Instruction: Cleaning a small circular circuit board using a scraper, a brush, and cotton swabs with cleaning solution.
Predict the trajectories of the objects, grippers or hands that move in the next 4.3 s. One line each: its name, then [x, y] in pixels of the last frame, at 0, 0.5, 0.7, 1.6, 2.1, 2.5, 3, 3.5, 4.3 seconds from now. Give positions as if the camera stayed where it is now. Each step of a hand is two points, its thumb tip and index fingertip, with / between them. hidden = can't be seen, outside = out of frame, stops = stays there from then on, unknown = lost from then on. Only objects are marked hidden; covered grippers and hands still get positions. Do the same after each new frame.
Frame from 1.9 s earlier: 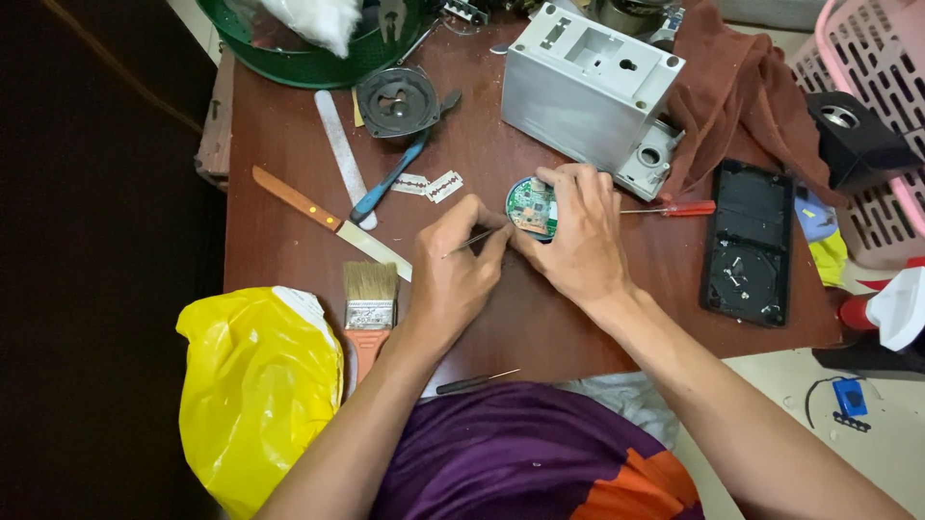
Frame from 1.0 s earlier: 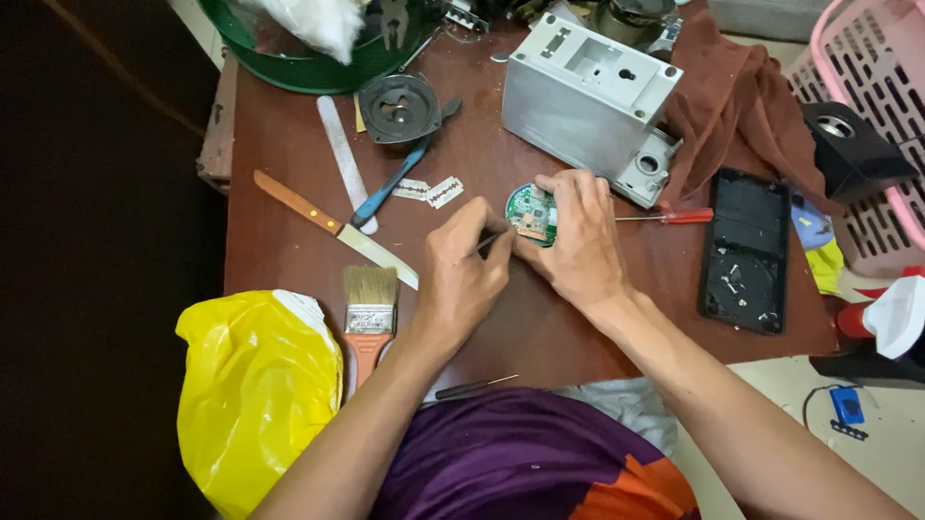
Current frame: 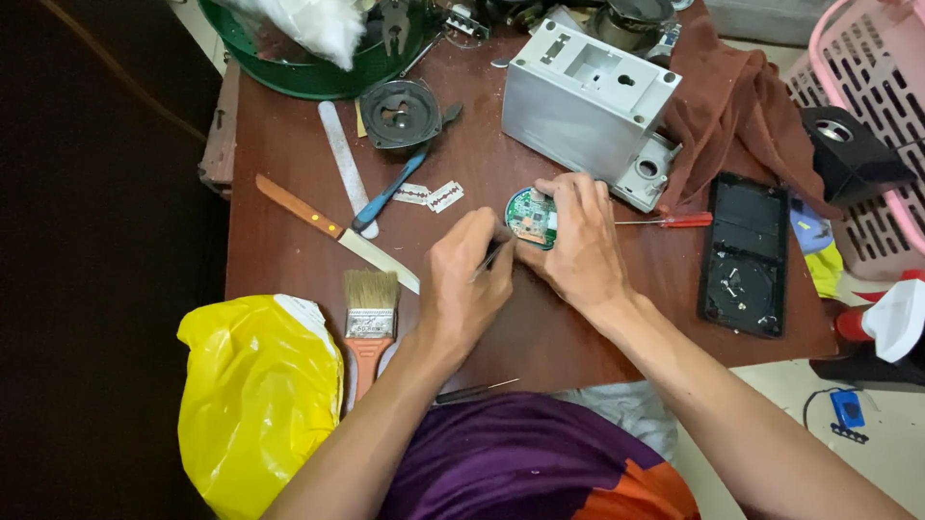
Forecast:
metal tweezers: [490, 259] [489, 254] [497, 249] [467, 239] [471, 230] [463, 222] [438, 180] [500, 209] [500, 209]
blue toothbrush: [406, 172] [406, 172] [406, 172] [406, 172] [406, 172] [406, 172] [406, 172] [402, 172] [482, 201]
left hand: [508, 243]/[503, 248] [506, 241]/[502, 246] [504, 244]/[503, 247] [500, 233]/[495, 234] [499, 226]/[495, 224] [498, 224]/[492, 225] [479, 202]/[474, 214] [427, 204]/[413, 246] [459, 241]/[470, 211]
right hand: [519, 242]/[538, 191] [519, 244]/[539, 190] [514, 245]/[541, 191] [509, 238]/[545, 191] [510, 238]/[546, 189] [505, 247]/[546, 174] [506, 253]/[524, 179] [505, 239]/[554, 177] [518, 236]/[570, 181]

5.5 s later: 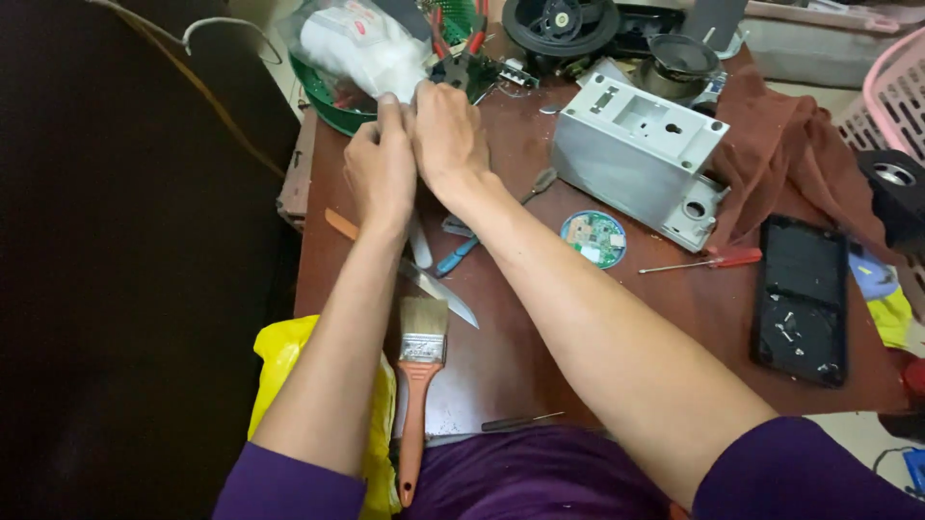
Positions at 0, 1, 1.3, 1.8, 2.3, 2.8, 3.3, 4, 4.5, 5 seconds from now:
plastic bag of cotton wool: [358, 51] [408, 66] [409, 66] [406, 71] [413, 71] [410, 79] [417, 91] stops
small white cotton wad: hidden hidden hidden hidden hidden [535, 194] [571, 255] [591, 260] [604, 263] [596, 262]
left hand: [385, 98]/[411, 146] [451, 82]/[427, 107] [446, 80]/[424, 101] [426, 103]/[445, 120] [429, 109]/[445, 131] [398, 108]/[427, 172] [451, 222]/[450, 233] [547, 277]/[557, 267] [595, 285]/[600, 245] [584, 277]/[583, 268]
right hand: [407, 104]/[426, 115] [456, 134]/[457, 155] [462, 134]/[458, 158] [457, 127]/[465, 180] [463, 143]/[469, 175] [536, 202]/[536, 163] [567, 231]/[561, 253] [654, 246]/[640, 252] [625, 259]/[622, 256] [611, 261]/[601, 262]

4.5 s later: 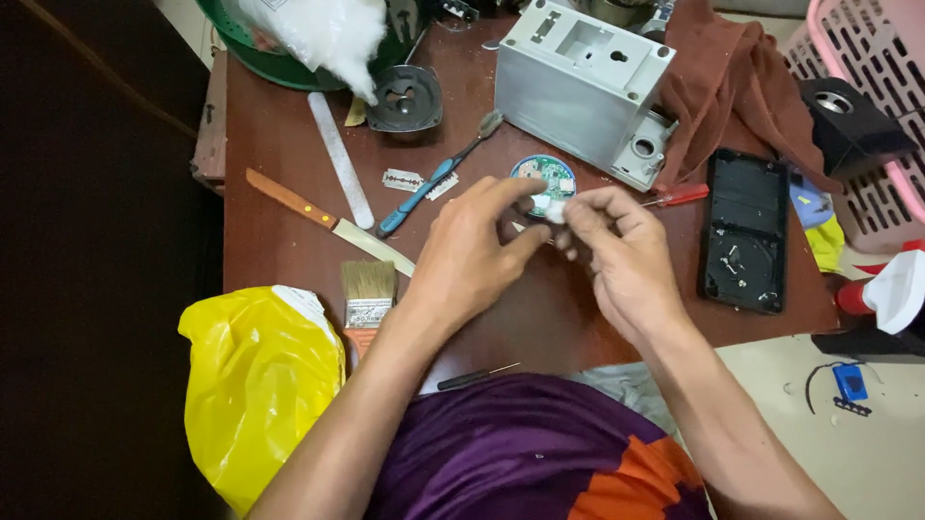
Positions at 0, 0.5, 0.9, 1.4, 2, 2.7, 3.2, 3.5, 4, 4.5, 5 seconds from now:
small white cotton wad: [549, 209] [540, 208] [528, 203] [538, 202] [529, 207] [528, 206] [535, 199] [568, 173] [585, 168] [567, 182] [579, 177]
small white cotton tuft: hidden hidden hidden hidden hidden hidden hidden [485, 174] [526, 117] [575, 47] [575, 47]
left hand: [539, 233]/[542, 189] [527, 225]/[526, 216] [524, 222]/[533, 178] [527, 217]/[520, 205] [510, 218]/[511, 197] [519, 205]/[527, 202] [513, 197]/[509, 188] [485, 177]/[488, 179] [575, 36]/[559, 8] [459, 175]/[464, 158] [540, 72]/[535, 61]
right hand: [570, 204]/[568, 201] [556, 206]/[546, 208] [539, 214]/[535, 212] [558, 199]/[549, 191] [553, 204]/[546, 196] [536, 213]/[533, 242] [561, 195]/[547, 216] [573, 176]/[585, 179] [585, 171]/[587, 189] [579, 184]/[572, 170] [590, 173]/[582, 162]

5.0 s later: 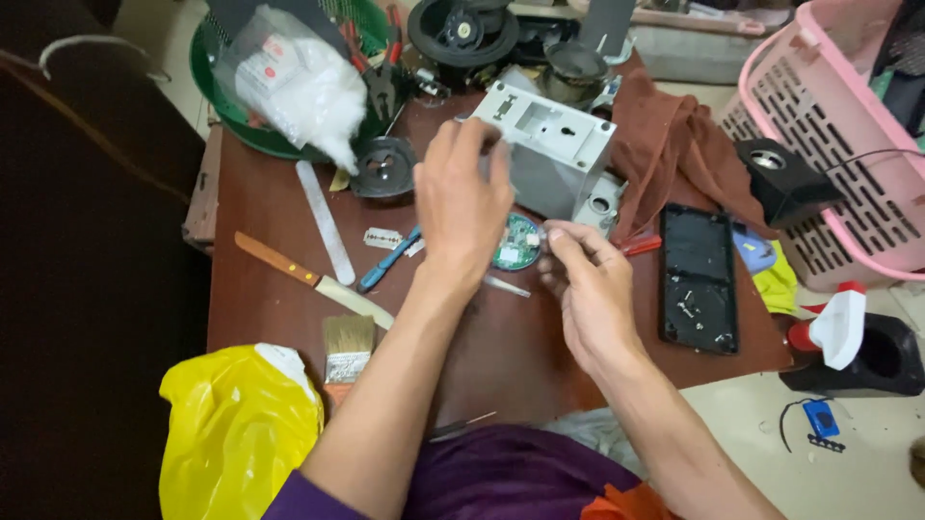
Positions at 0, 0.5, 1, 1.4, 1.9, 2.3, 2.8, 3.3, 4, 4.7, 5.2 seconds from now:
metal tweezers: [499, 285] [499, 285] [499, 285] [491, 288] [496, 293] [497, 283] [492, 285] [490, 294] [500, 295] [496, 299] [548, 245]
small white cotton wad: [542, 234] [555, 231] [558, 243] [559, 245] [561, 261] [546, 262] [542, 267] [532, 289] [543, 282] [537, 289] [600, 257]
left hand: [501, 148]/[495, 139] [446, 183]/[453, 165] [466, 290]/[467, 268] [460, 263]/[459, 251] [474, 305]/[463, 291] [486, 292]/[495, 284] [487, 293]/[495, 279] [480, 291]/[489, 290] [487, 291]/[487, 300] [482, 293]/[484, 301] [555, 240]/[541, 238]
right hand: [551, 231]/[544, 221] [555, 240]/[552, 215] [576, 238]/[551, 242] [558, 258]/[557, 242] [565, 268]/[562, 255] [553, 267]/[543, 255] [548, 274]/[542, 255] [538, 290]/[533, 279] [538, 292]/[529, 277] [523, 298]/[522, 274] [606, 260]/[592, 249]

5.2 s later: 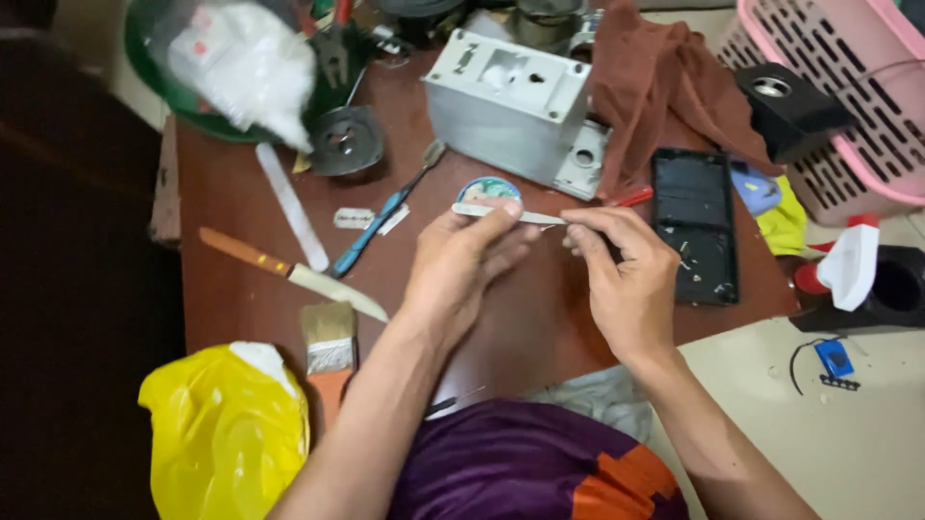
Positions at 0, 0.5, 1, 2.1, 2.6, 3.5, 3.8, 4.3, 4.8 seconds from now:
metal tweezers: [509, 214] [691, 166] [760, 164] [753, 148] [758, 145] [748, 146] stops
small white cotton wad: [569, 221] [708, 201] [844, 181] [807, 167] [813, 163] [808, 160] stops
spray bottle with white and red trigger head: [840, 269] [840, 269] [804, 255] [793, 252] [794, 251] stops
left hand: [521, 208]/[511, 206] [713, 157]/[700, 157] [792, 160]/[769, 153] [767, 145]/[758, 141] [772, 142]/[762, 141] [760, 144]/[750, 140] stops
right hand: [576, 224]/[560, 214] outside [778, 239]/[801, 234] [780, 244]/[783, 243] [784, 239]/[785, 240] [780, 242]/[782, 236] [789, 237]/[790, 224] stops

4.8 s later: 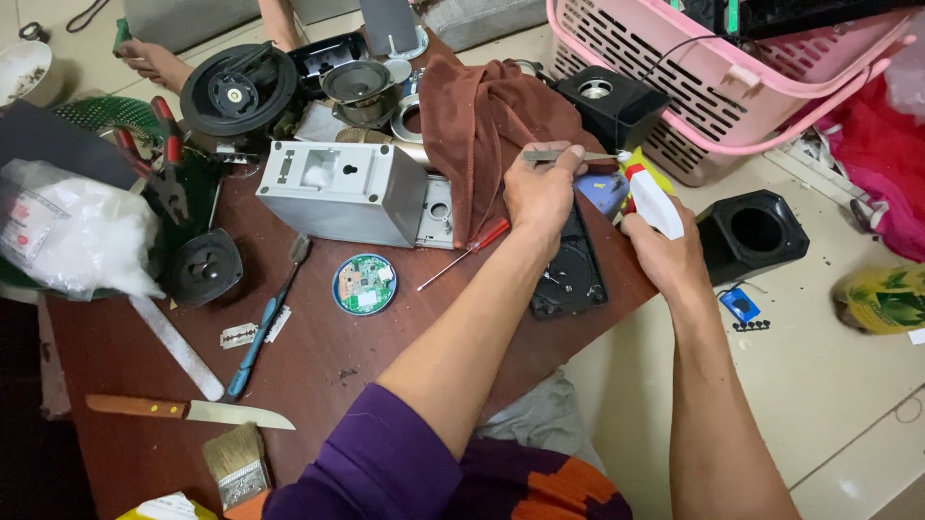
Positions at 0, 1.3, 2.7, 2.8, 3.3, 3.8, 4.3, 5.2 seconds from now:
small white cotton wad: [623, 156] [616, 155] [613, 157] [612, 155] stops
right hand: [624, 236]/[632, 215] [621, 216]/[640, 204] [617, 232]/[640, 195] [617, 233]/[638, 197] [620, 226]/[641, 192] [616, 222]/[637, 194] [619, 225]/[643, 200] [617, 218]/[641, 193]

